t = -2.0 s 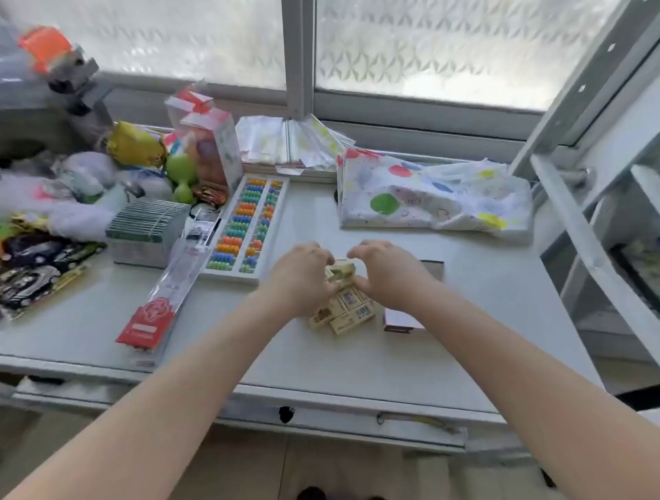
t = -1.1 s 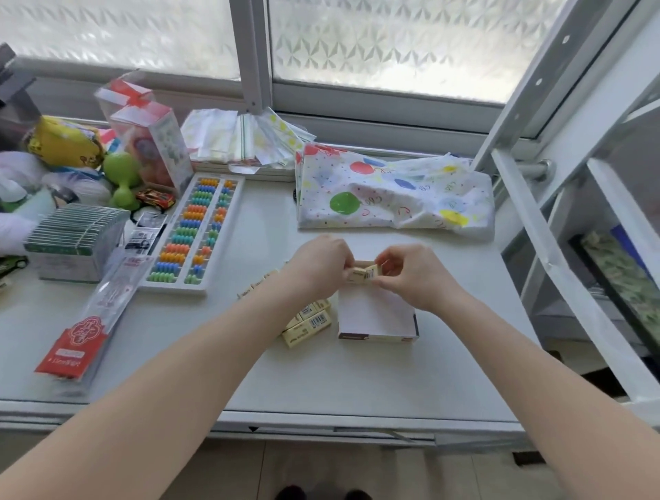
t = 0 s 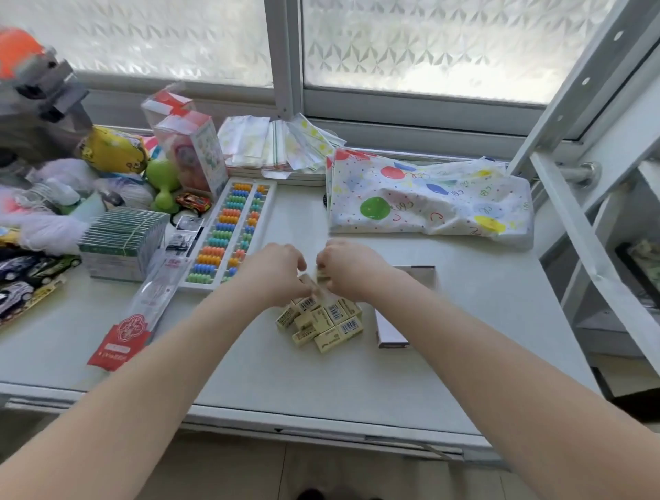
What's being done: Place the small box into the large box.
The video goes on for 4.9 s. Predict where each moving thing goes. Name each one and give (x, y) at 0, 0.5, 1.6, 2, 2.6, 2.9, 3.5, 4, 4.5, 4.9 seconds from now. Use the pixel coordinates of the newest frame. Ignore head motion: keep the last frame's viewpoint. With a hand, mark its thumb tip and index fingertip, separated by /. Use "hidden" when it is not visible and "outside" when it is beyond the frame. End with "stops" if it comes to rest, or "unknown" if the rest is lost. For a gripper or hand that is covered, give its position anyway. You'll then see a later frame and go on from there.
small cream box: (323, 274) (429, 266) (424, 277) (422, 278) hidden hidden hidden hidden hidden (421, 280)
small cream box: (307, 280) (343, 256) (385, 289) (381, 288) hidden hidden hidden hidden hidden hidden
small cream box: hidden hidden hidden hidden (346, 304) (350, 281) (423, 293) stops
small cream box: hidden hidden hidden hidden (293, 291) (294, 282) (407, 288) (404, 289) (401, 289) hidden
left hand: (313, 282)/(305, 266) (354, 258)/(343, 237) (381, 287)/(379, 262) (364, 268)/(368, 236) (289, 293)/(310, 282) (298, 284)/(299, 276) (402, 281)/(402, 279) (389, 285)/(390, 293) (387, 282)/(392, 258) (271, 303)/(290, 295)
right hand: (327, 271)/(320, 263) (425, 276)/(424, 266) (426, 277)/(421, 275) (417, 274)/(415, 260) (353, 305)/(340, 287) (347, 286)/(346, 277) (424, 290)/(425, 289) (430, 283)/(421, 286) (427, 284)/(420, 277) (336, 306)/(350, 307)

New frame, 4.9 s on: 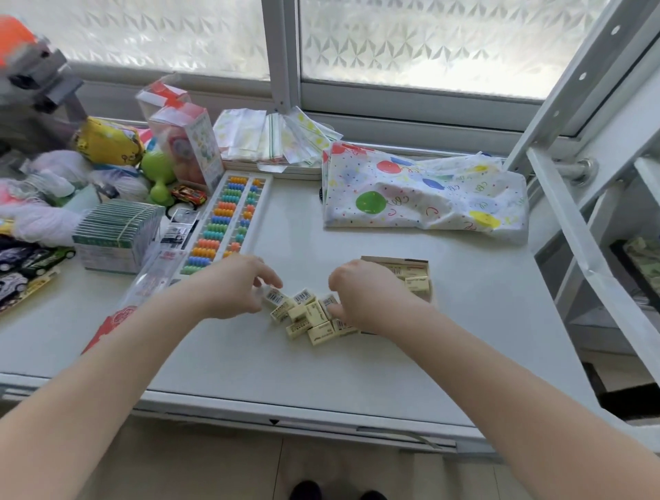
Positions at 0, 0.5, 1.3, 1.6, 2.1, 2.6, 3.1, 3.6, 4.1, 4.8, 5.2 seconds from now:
small cream box: (330, 303) (391, 271) (393, 298) stops
small cream box: (273, 296) (353, 271) (379, 296) (377, 296) stops
small cream box: hidden hidden hidden hidden (316, 310) (395, 263) (419, 298) hidden hidden hidden hidden
small cream box: (302, 299) hidden hidden hidden (297, 302) (349, 279) (380, 311) (374, 309) stops
small cream box: (332, 330) (332, 330) (332, 330) (332, 330) (332, 330) (332, 330) (332, 330) (332, 330) (339, 314) (433, 306) (423, 313)
small cream box: hidden hidden hidden hidden hidden hidden hidden (308, 319) (310, 317) (408, 309) (406, 316)
left hand: (265, 296)/(284, 287) (353, 277)/(351, 264) (377, 292)/(377, 293) (376, 288)/(382, 284) (289, 313)/(286, 298) (354, 283)/(350, 272) (368, 295)/(373, 305) (318, 265)/(327, 256) (316, 321)/(320, 304) (419, 309)/(396, 302) (391, 306)/(396, 304)
right hand: (329, 299)/(344, 300) (392, 277)/(395, 272) (400, 301)/(396, 300) (397, 301)/(392, 300) (316, 292)/(299, 280) (397, 271)/(398, 265) (437, 294)/(430, 303) (381, 291)/(375, 277) (342, 315)/(333, 304) (433, 312)/(429, 301) (427, 311)/(417, 307)

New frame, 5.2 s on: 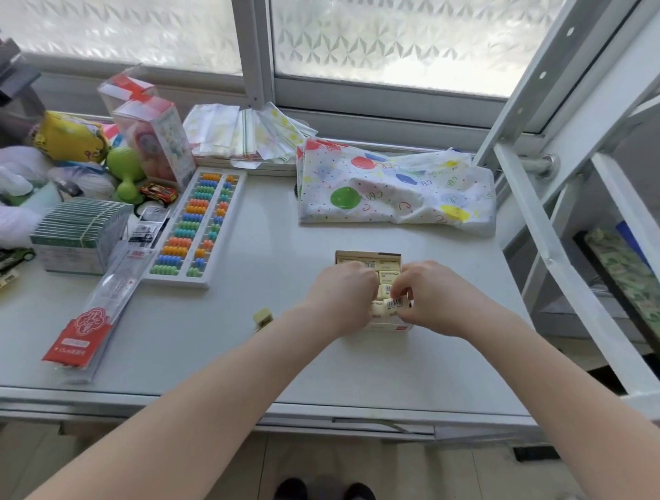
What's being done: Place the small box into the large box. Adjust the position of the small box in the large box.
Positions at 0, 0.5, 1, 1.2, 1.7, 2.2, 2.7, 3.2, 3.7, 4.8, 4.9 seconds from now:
small cream box: (278, 336) (278, 336) (283, 336) (326, 295) (375, 310) (373, 317) stops
small cream box: (263, 318) (262, 315) (260, 312) (300, 281) (353, 311) (349, 316) stops
small cream box: (266, 331) (266, 331) (266, 331) (266, 331) (266, 331) (266, 331) (312, 292) (401, 314) stops
left hand: (365, 299)/(370, 297) (357, 291)/(363, 285) (266, 305)/(277, 306) (297, 277)/(301, 272) (348, 302)/(354, 303) (290, 301)/(290, 287) (316, 290)/(316, 278) (394, 307)/(398, 311) (340, 254)/(343, 237) (351, 260)/(348, 250) (352, 258)/(350, 249)
right hand: (400, 303)/(390, 299) (393, 304)/(391, 302) (298, 327)/(286, 324) (332, 299)/(330, 293) (380, 317)/(376, 311) (387, 296)/(376, 287) (411, 287)/(400, 268) (438, 296)/(428, 275) (407, 283)/(401, 263) (359, 263)/(352, 259) (359, 261)/(353, 257)

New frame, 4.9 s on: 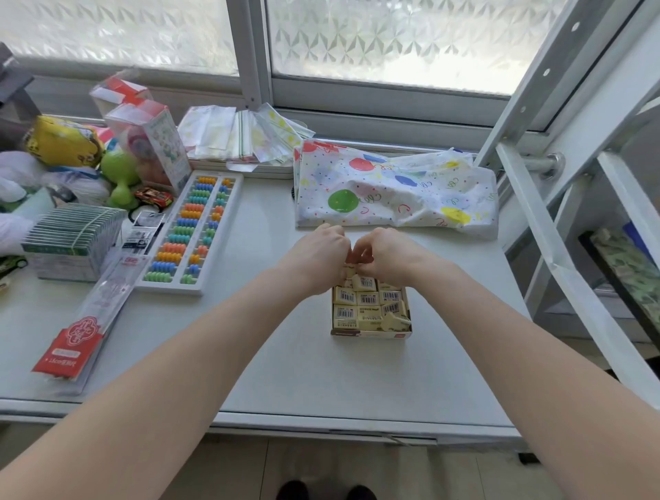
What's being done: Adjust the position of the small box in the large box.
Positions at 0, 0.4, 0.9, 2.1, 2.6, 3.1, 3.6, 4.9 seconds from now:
small cream box: hidden (350, 268) (350, 250) (344, 268) (344, 267) (351, 269) hidden hidden
left hand: (349, 264)/(348, 253) (351, 267)/(349, 255) (347, 243)/(341, 237) (341, 276)/(339, 244) (339, 267)/(343, 258) (339, 261)/(350, 259) (339, 261)/(354, 258) (368, 266)/(361, 256)
right hand: (356, 266)/(350, 262) (359, 266)/(351, 265) (359, 266)/(354, 250) (345, 274)/(345, 264) (350, 265)/(349, 264) (373, 271)/(369, 271) stops

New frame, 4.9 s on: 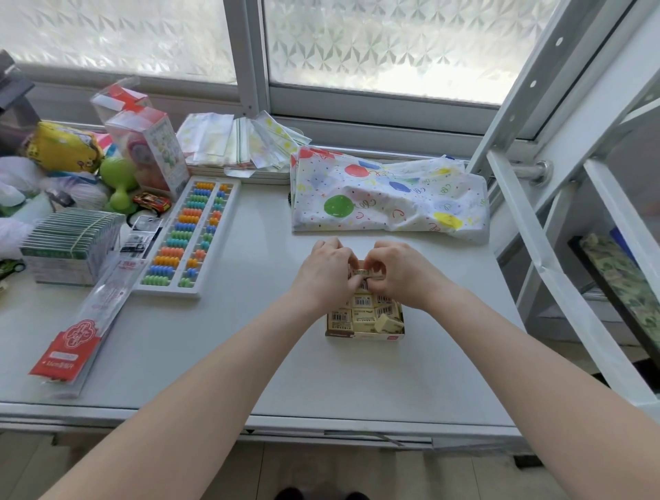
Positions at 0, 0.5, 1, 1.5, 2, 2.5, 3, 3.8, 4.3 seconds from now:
small cream box: (364, 272) (365, 267) (367, 248) (369, 263) (361, 270) stops
left hand: (363, 270)/(356, 260) (363, 277)/(365, 257) (367, 264)/(360, 257) (337, 270)/(352, 262) (331, 268)/(346, 262) (330, 271)/(338, 273) (333, 269)/(347, 261) stops
right hand: (368, 279)/(365, 270) (371, 277)/(373, 251) (358, 253)/(359, 260) (373, 267)/(372, 261) (382, 260)/(366, 264) (374, 267)/(369, 262) (372, 270)/(375, 263) (374, 267)/(368, 265) (369, 269)/(366, 268)

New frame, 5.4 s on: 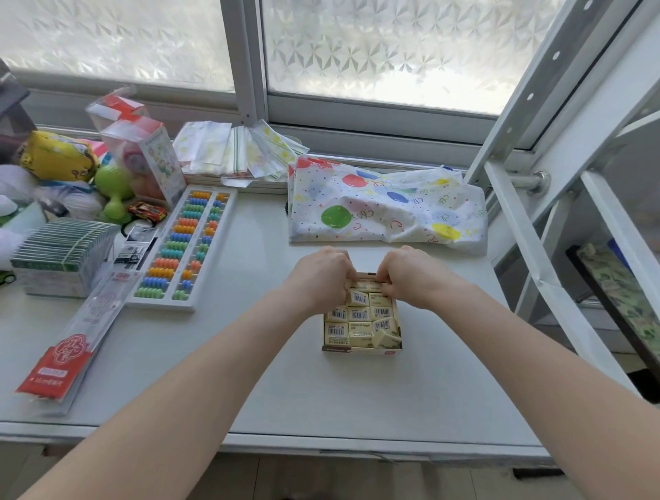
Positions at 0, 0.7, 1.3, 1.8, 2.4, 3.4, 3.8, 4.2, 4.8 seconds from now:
small cream box: hidden (381, 278) (371, 255) (380, 273) (379, 283) hidden hidden hidden hidden
small cream box: (381, 300) (381, 300) (381, 300) hidden hidden (383, 294) (382, 269) (384, 288) (379, 295)
left hand: (345, 281)/(359, 278) (357, 271)/(364, 257) (374, 264)/(358, 247) (364, 276)/(367, 270) (366, 296)/(362, 286) (364, 296)/(363, 284) (376, 278)/(383, 271) (374, 285)/(381, 283) (351, 292)/(353, 293)
right hand: (387, 282)/(384, 291) (385, 286)/(384, 272) (380, 279)/(386, 263) (384, 278)/(381, 274) (386, 283)/(384, 286) (379, 308)/(386, 286) (373, 279)/(385, 287) (386, 296)/(374, 284) (377, 299)/(371, 285)

